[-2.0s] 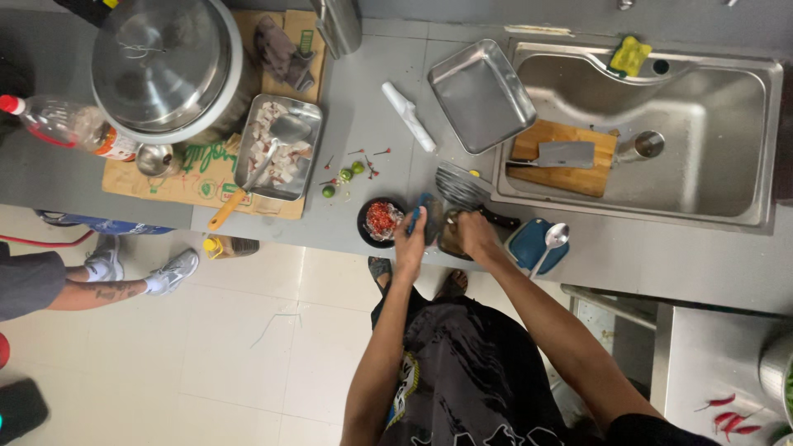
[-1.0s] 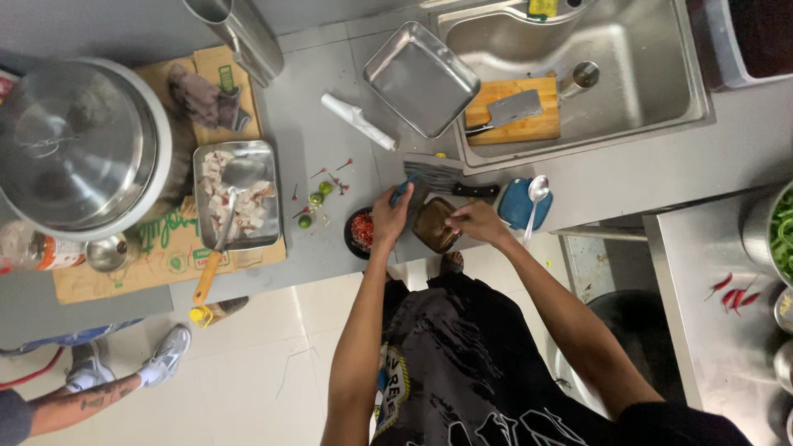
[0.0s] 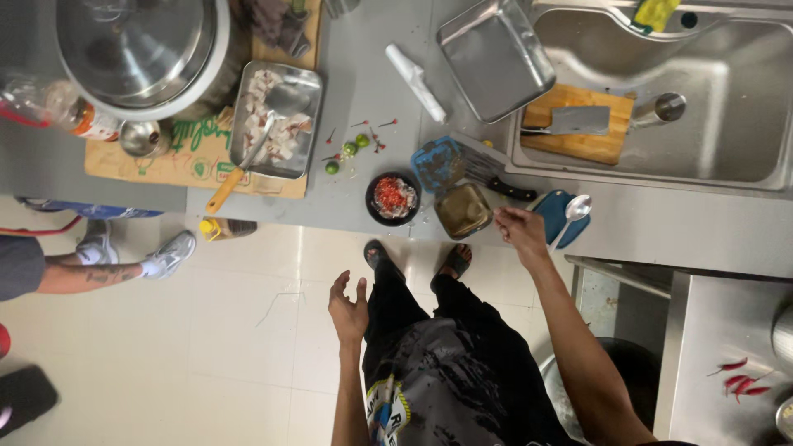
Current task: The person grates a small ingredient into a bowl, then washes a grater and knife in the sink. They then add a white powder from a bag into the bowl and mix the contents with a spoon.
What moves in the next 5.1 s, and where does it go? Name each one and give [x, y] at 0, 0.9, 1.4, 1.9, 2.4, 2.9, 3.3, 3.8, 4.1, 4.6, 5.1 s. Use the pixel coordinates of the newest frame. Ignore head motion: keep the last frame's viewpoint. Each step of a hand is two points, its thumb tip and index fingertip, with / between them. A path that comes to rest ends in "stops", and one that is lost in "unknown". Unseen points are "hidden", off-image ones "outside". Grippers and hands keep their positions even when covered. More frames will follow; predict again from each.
small seasoning scoop: [483, 219] [421, 181] [413, 183] [418, 179] [462, 205] [459, 209] [421, 184] [431, 192] [462, 211] [449, 209] [442, 210]
left hand: [363, 278]/[348, 272] [312, 283]/[302, 278] [336, 288]/[328, 284] [363, 287]/[352, 284] [389, 276]/[377, 272] [383, 276]/[372, 271] [362, 259]/[351, 253] [343, 251]/[327, 238] [369, 244]/[361, 233] [382, 257]/[376, 248] [347, 272]/[342, 266]
right hand: [495, 213]/[494, 215] [440, 184]/[439, 185] [428, 177]/[429, 178] [429, 191]/[429, 184] [462, 207]/[462, 210] [467, 207]/[466, 206] [437, 191]/[432, 187] [438, 194]/[438, 184] [468, 210]/[467, 206] [449, 214]/[446, 211] [454, 204]/[452, 204]

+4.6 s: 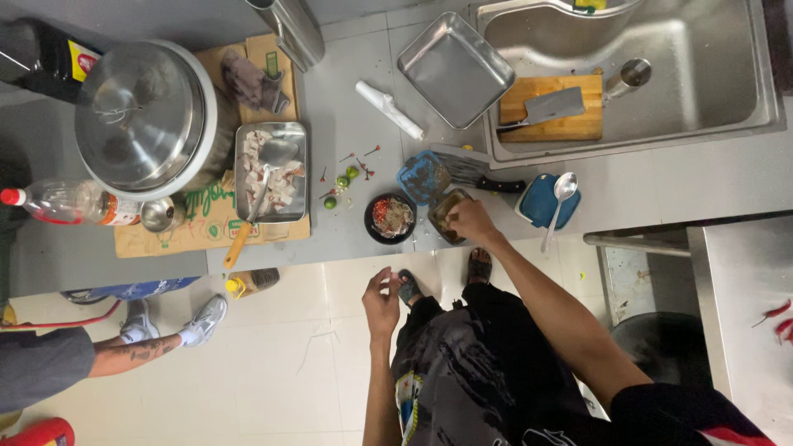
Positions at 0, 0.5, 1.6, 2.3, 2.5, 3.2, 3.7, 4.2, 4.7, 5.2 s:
blue lid with brown residue: [424, 177] [424, 177] [468, 210] [488, 218] [494, 222] outside outside stops
square container of brown seasoning: [449, 217] [449, 217] [471, 220] [484, 223] [489, 227] [791, 294] [783, 280] stops
metal tablespoon: [561, 197] [561, 197] [569, 195] [603, 217] [634, 286] outside outside stops
clean blue lid: [549, 201] [549, 201] [549, 201] [549, 201] [549, 201] [549, 201] [549, 201] [577, 204] [589, 206] [621, 188]
square container of white powder: [530, 204] [530, 204] [530, 204] [530, 204] [530, 204] [530, 204] [530, 204] [555, 218] [554, 224] [555, 232]
left hand: [396, 275]/[389, 268] [366, 297]/[360, 293] [465, 230]/[452, 210] [483, 249]/[480, 207] [491, 251]/[491, 213] [774, 296]/outside [644, 278]/[613, 242] [582, 229]/[543, 199] [573, 241]/[545, 208] [570, 245]/[539, 213]
right hand: [453, 223]/[450, 220] [455, 212]/[453, 212] [544, 230]/[562, 234] [575, 261]/[571, 260] [599, 323]/[596, 319] outside outside [605, 244]/[625, 208] [576, 225]/[579, 203] [585, 220]/[583, 218]

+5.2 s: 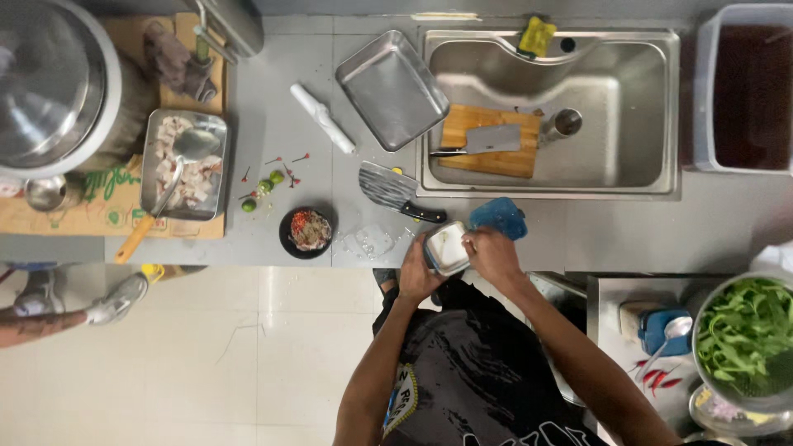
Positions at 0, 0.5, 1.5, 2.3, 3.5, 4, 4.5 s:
clean blue lid: [498, 219] [498, 219] [498, 219] [498, 219] [424, 271] [642, 393] [690, 416]
square container of white powder: [449, 248] [441, 243] [372, 257] [363, 266] [401, 268] [599, 386] [658, 398]
small white plastic scoop: [450, 242] [419, 247] [352, 259] [352, 265] hidden hidden hidden
left hand: [451, 265]/[426, 230] [447, 266]/[415, 234] [361, 286]/[329, 248] [350, 294]/[314, 257] [417, 300]/[404, 244] [598, 409]/[639, 362] [451, 276]/[440, 258]
right hand: [467, 242]/[467, 240] [437, 256]/[437, 252] [366, 248]/[370, 246] [349, 265]/[354, 260] [404, 297]/[457, 257] [602, 396]/[668, 411] [666, 388]/[710, 404]

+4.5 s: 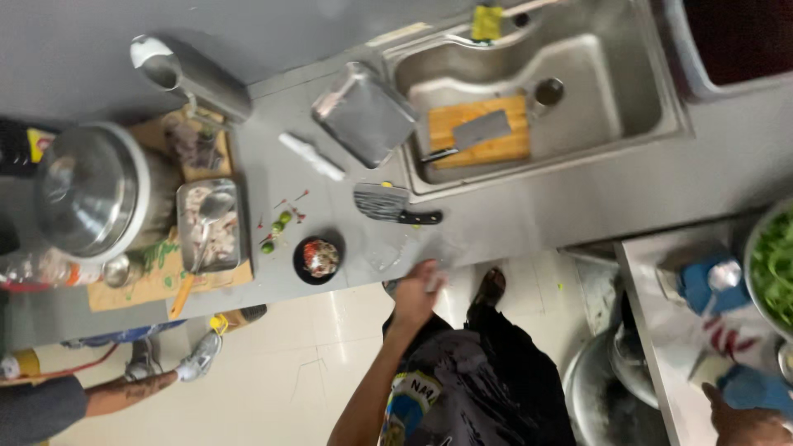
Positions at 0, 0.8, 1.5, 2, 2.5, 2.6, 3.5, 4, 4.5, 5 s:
black bowl of chopped chili mixture: [317, 260] [323, 251] [268, 83] [273, 95] stops
dark patterned cleaver: [385, 203] [393, 198] [378, 210] [402, 200] [312, 193] [297, 197] [366, 234] [351, 238] [299, 225] [330, 253]
whole green calamansi: [266, 247] [266, 247] [266, 247] [266, 247] [266, 247] [266, 247] [289, 234] [276, 179] stops
bunch of calamansi peels and chili stems: [283, 222] [283, 222] [283, 222] [283, 222] [283, 222] [284, 217] [277, 219] [277, 216] [282, 223] [321, 260]
small yellow cap: [385, 185] [385, 185] [385, 185] [384, 180] [310, 230] [310, 230] [310, 230] [310, 230] hidden hidden
left hand: [447, 277]/[434, 262] [310, 262]/[310, 256] [266, 102]/[271, 110] [304, 183]/[302, 172] [281, 252]/[255, 244] [280, 248]/[249, 243] [290, 239]/[281, 230] [264, 199]/[252, 185] [279, 223]/[276, 207] [318, 256]/[319, 245]
right hand: [717, 361]/[778, 374] [414, 223]/[415, 206] [394, 245]/[394, 222] [411, 231]/[414, 221] [328, 226]/[330, 212] [317, 224]/[314, 208] [370, 259]/[374, 263] [354, 258]/[370, 250] [300, 252]/[315, 236] [327, 286]/[339, 273]

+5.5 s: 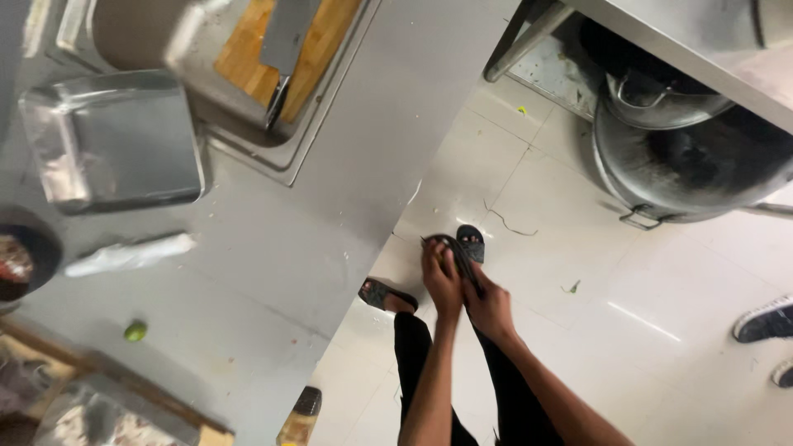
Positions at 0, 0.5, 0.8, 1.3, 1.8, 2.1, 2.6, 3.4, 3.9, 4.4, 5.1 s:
dark patterned cleaver: [454, 254] [459, 223] [447, 253] [276, 340] outside outside outside [224, 32] hidden hidden [223, 12]
empty rectangular steel tray: [114, 141] [114, 141] [114, 141] [114, 141] [114, 141] [114, 141] [114, 141] [114, 141] [168, 51] [152, 14] [57, 125]
gray-brown cleaning rag: [15, 395] [15, 395] [15, 395] [15, 395] [15, 395] [15, 395] [15, 395] [15, 395] [15, 395] [15, 395] [27, 363]
roll of white plastic bags: [130, 255] [130, 255] [130, 255] [130, 255] [130, 255] [130, 255] [130, 255] [130, 255] [130, 255] [136, 273] [46, 260]
left hand: [446, 252]/[441, 246] [416, 235]/[412, 231] [364, 323]/[367, 307] outside/[220, 423] [229, 236]/[249, 229] outside outside/[216, 9] [230, 114]/[248, 114] [269, 79]/[271, 87] [220, 235]/[209, 246] [57, 352]/[58, 363]
right hand: [465, 281]/[471, 260] [481, 232]/[483, 213] [475, 276]/[471, 253] [306, 351]/[304, 335] [345, 15]/[355, 10] outside outside [260, 22]/[236, 12] [221, 14]/[230, 14] outside [205, 81]/[205, 73]

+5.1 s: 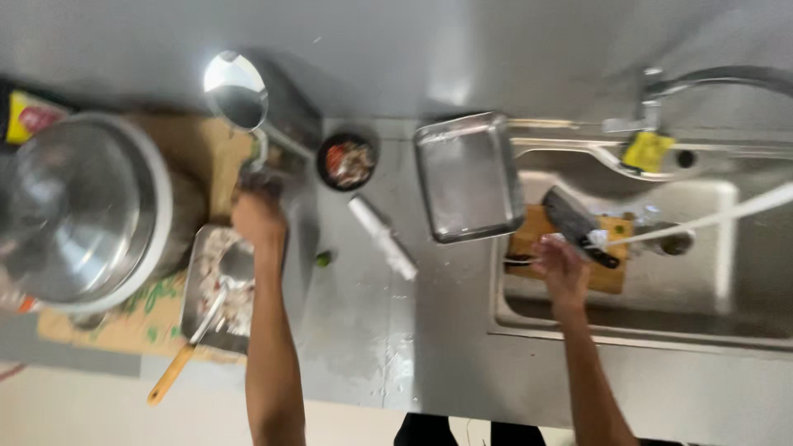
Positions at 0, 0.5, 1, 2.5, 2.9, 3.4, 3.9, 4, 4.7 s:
gray-brown cleaning rag: [259, 188] [671, 210] [628, 214] [319, 364] [326, 332] [303, 340] [551, 284] [573, 277] [358, 240]
whole green calamansi: [323, 258] [323, 258] [323, 258] [282, 281] [207, 297] [207, 297] [312, 274] [317, 267] hidden
left hand: [267, 194]/[256, 196] [668, 239]/[650, 208] [633, 211]/[615, 202] [326, 362]/[328, 353] [334, 347]/[326, 328] [297, 388]/[284, 380] [385, 251]/[372, 229] [379, 243]/[371, 223] [304, 430]/[300, 419]
right hand: [542, 244]/[541, 232] [615, 231]/[612, 217] [633, 219]/[623, 215] [352, 241]/[345, 229] [355, 297]/[352, 284] [317, 360]/[304, 341] [562, 253]/[559, 243] [581, 263]/[577, 266] [344, 262]/[349, 235]

